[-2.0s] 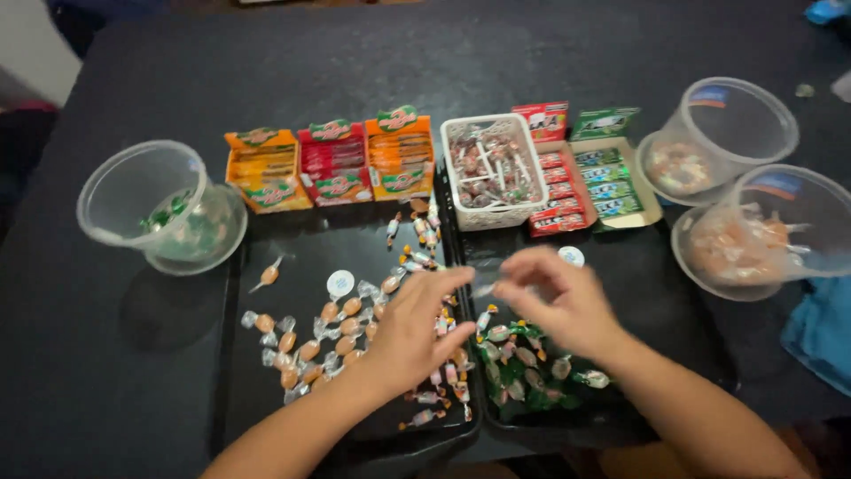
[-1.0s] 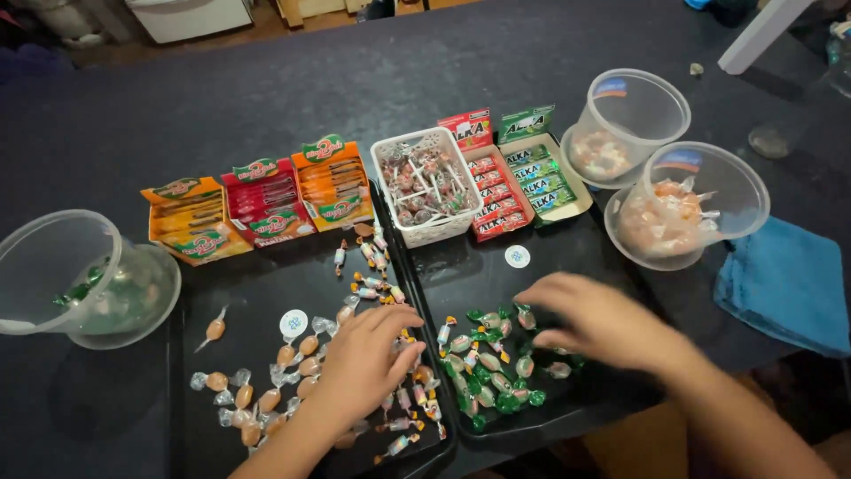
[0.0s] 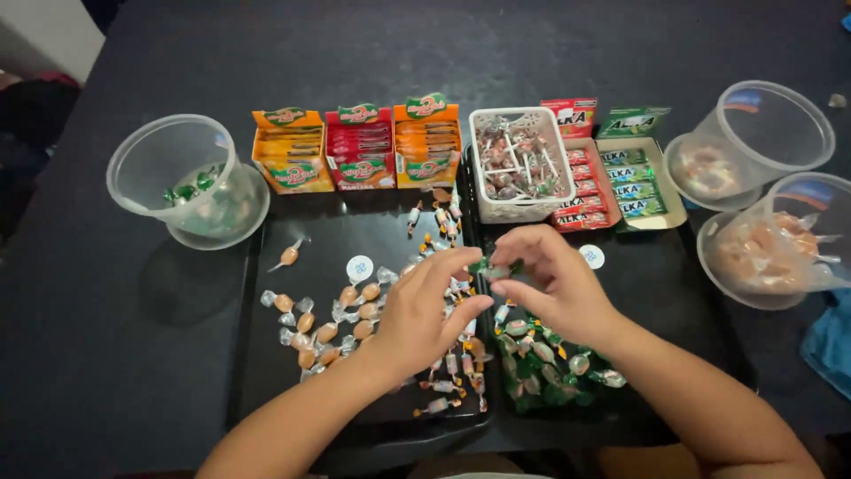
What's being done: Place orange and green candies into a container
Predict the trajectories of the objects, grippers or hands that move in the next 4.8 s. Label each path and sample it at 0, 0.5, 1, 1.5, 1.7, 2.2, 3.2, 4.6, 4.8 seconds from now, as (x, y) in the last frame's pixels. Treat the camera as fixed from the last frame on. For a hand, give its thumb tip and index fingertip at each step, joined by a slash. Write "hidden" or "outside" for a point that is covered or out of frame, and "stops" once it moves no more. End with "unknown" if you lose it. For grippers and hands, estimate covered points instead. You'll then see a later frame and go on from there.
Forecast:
green-wrapped candy: (497, 271) (482, 287) (480, 305) (483, 298) (490, 297) (494, 301) hidden hidden hidden
orange candy in clear wrapper: hidden hidden hidden hidden hidden hidden hidden (482, 300) (470, 280)
left hand: (488, 295)/(480, 257) (473, 287)/(481, 284) (477, 302)/(478, 308) (478, 286)/(476, 289) (484, 295)/(470, 282) (488, 321)/(494, 315) (389, 260)/(390, 228) (479, 286)/(487, 273) (479, 289)/(471, 267)
right hand: (491, 290)/(497, 245) (489, 292)/(478, 268) (498, 307)/(484, 293) (509, 301)/(486, 293) (502, 288)/(494, 289) (495, 298)/(491, 301) (476, 314)/(469, 302) (485, 301)/(464, 295) (480, 299)/(465, 294)

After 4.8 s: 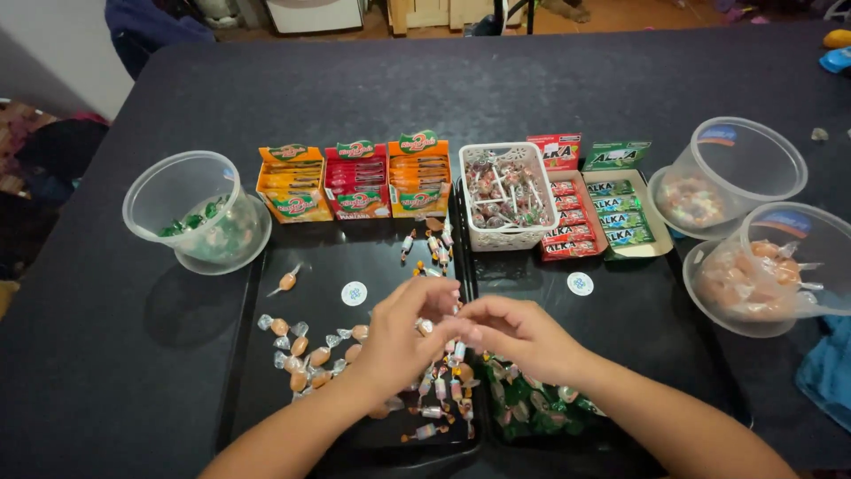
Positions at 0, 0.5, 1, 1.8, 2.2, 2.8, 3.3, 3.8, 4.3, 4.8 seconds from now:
orange candy in clear wrapper: (459, 313) (467, 320) (473, 338) (475, 326) (466, 324) (492, 288) (614, 244) (843, 261) hidden hidden
left hand: (466, 322)/(460, 300) (463, 327)/(463, 320) (465, 345)/(479, 348) (461, 329)/(471, 327) (466, 323)/(463, 322) (443, 292)/(456, 288) (478, 360)/(485, 356) (483, 378)/(492, 373) stops
right hand: (469, 332)/(455, 327) (479, 327)/(473, 321) (479, 341)/(468, 341) (475, 336)/(472, 316) (493, 324)/(482, 324) (501, 294)/(508, 286) (627, 259)/(634, 251) outside (547, 396)/(533, 361) (562, 388)/(533, 357)

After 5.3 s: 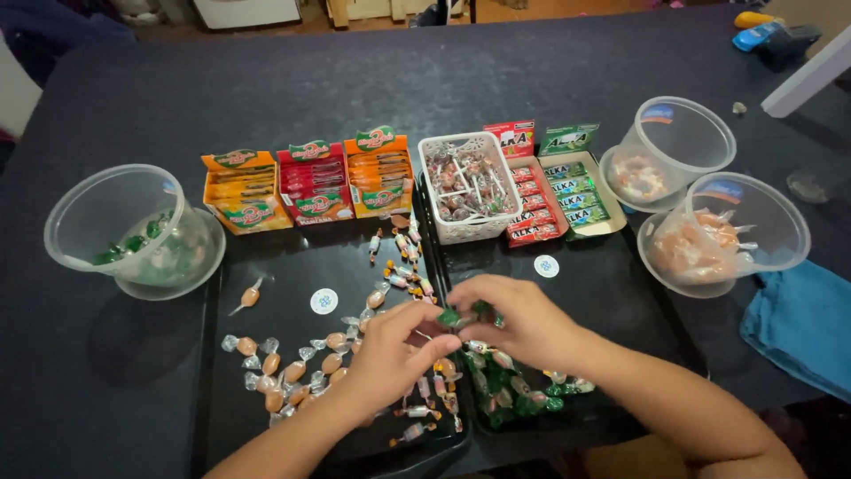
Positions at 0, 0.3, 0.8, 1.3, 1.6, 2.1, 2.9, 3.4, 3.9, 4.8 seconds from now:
green-wrapped candy: (468, 317) (451, 321) (448, 336) (435, 315) (442, 320) (435, 329) (436, 310) (376, 272) (94, 234) hidden
left hand: (452, 339)/(447, 323) (443, 331)/(443, 321) (438, 336)/(442, 335) (435, 310)/(432, 317) (436, 311)/(436, 323) (443, 329)/(430, 331) (432, 319)/(423, 304) (380, 275)/(367, 262) (99, 229)/(94, 229) (357, 338)/(368, 320)
right hand: (461, 334)/(454, 308) (454, 334)/(452, 319) (455, 336)/(453, 345) (458, 332)/(437, 321) (456, 331)/(442, 323) (454, 338)/(432, 329) (459, 314)/(446, 277) (451, 319)/(438, 295) (436, 337)/(421, 330) (441, 352)/(426, 346)

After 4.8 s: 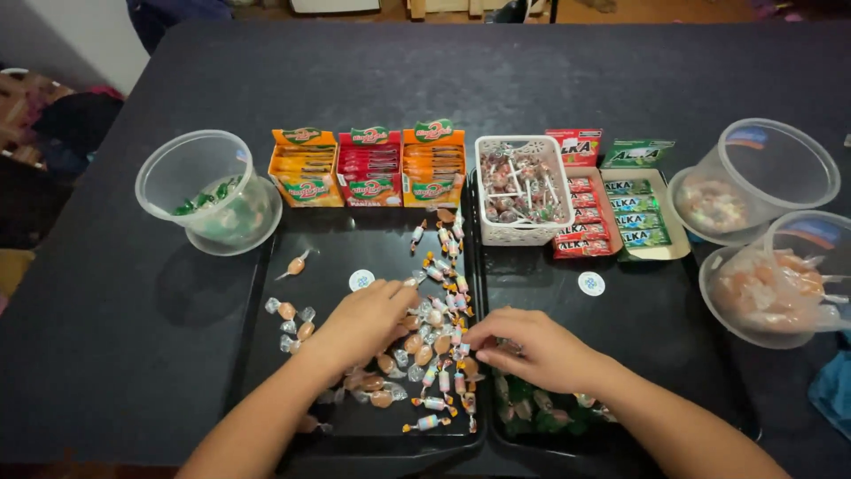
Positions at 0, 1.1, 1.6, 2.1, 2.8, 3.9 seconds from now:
orange candy in clear wrapper: hidden (486, 354) (500, 329) (490, 338) (497, 328) (480, 343)
left hand: (397, 325)/(410, 309) (505, 350)/(502, 341) (484, 336)/(477, 324) (486, 338)/(467, 330) (483, 336)/(497, 331) (490, 331)/(472, 348)
right hand: (480, 354)/(466, 345) (479, 362)/(480, 318) (498, 340)/(490, 325) (505, 342)/(497, 330) (499, 331)/(489, 334) (510, 341)/(490, 331)

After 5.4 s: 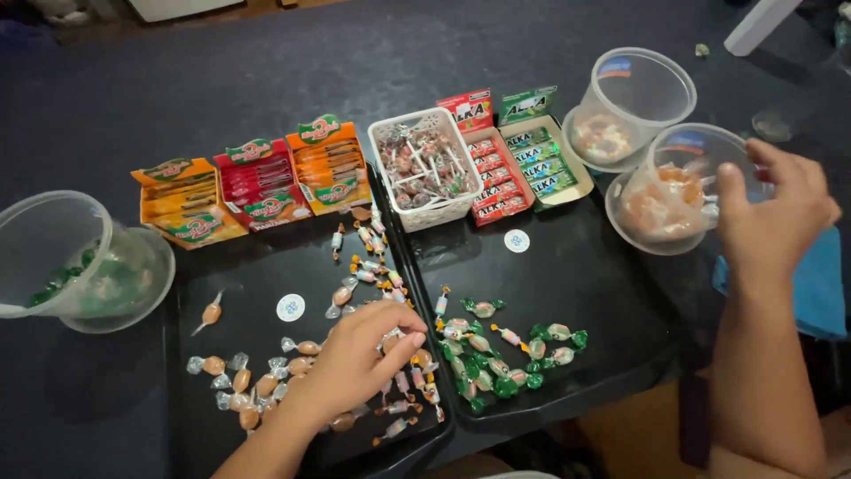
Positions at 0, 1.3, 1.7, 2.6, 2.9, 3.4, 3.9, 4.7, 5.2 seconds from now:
white candy with orange wrapper ends: (509, 337) (447, 331) (402, 327) (415, 344) (411, 334) (464, 233) hidden hidden hidden
green-wrapped candy: (483, 309) (483, 309) (483, 309) (483, 309) (483, 309) (483, 309) (483, 309) (483, 309) (422, 301)
left hand: (418, 334)/(420, 338) (431, 344)/(427, 318) (402, 325)/(402, 316) (410, 343)/(406, 336) (410, 324)/(395, 336) (407, 315)/(414, 309) (416, 326)/(416, 318) (414, 324)/(412, 309) (419, 311)/(417, 300)
right hand: (732, 173)/(748, 144) (458, 328)/(450, 298) (409, 338)/(415, 325) (429, 338)/(420, 330) (425, 330)/(419, 320) (514, 232)/(488, 232) (640, 112)/(622, 83) (486, 297)/(459, 289) (424, 318)/(419, 283)

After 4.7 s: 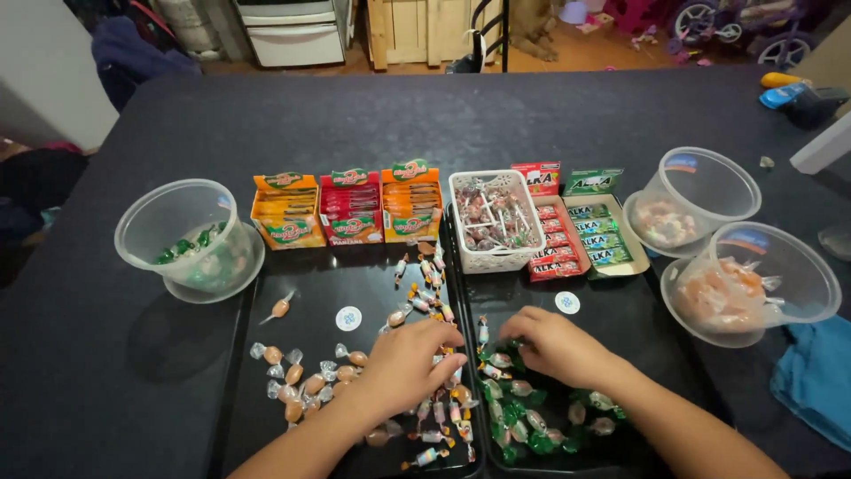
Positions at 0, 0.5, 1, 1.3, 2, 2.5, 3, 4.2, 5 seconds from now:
green-wrapped candy: (501, 359) (477, 336) (469, 340) (472, 347) (486, 388) (473, 358) (464, 359) (452, 332) hidden
left hand: (461, 358)/(460, 344) (471, 344)/(471, 334) (460, 343)/(456, 346) (463, 349)/(460, 348) (481, 379)/(472, 385) (466, 365)/(454, 362) (455, 361)/(461, 343) (456, 341)/(459, 324) (257, 248)/(260, 234)
right hand: (528, 350)/(504, 337) (476, 351)/(477, 318) (479, 343)/(466, 337) (480, 339)/(468, 348) (474, 372)/(490, 408) (489, 351)/(490, 374) (473, 368)/(476, 372) (470, 334)/(465, 321) (494, 387)/(482, 363)

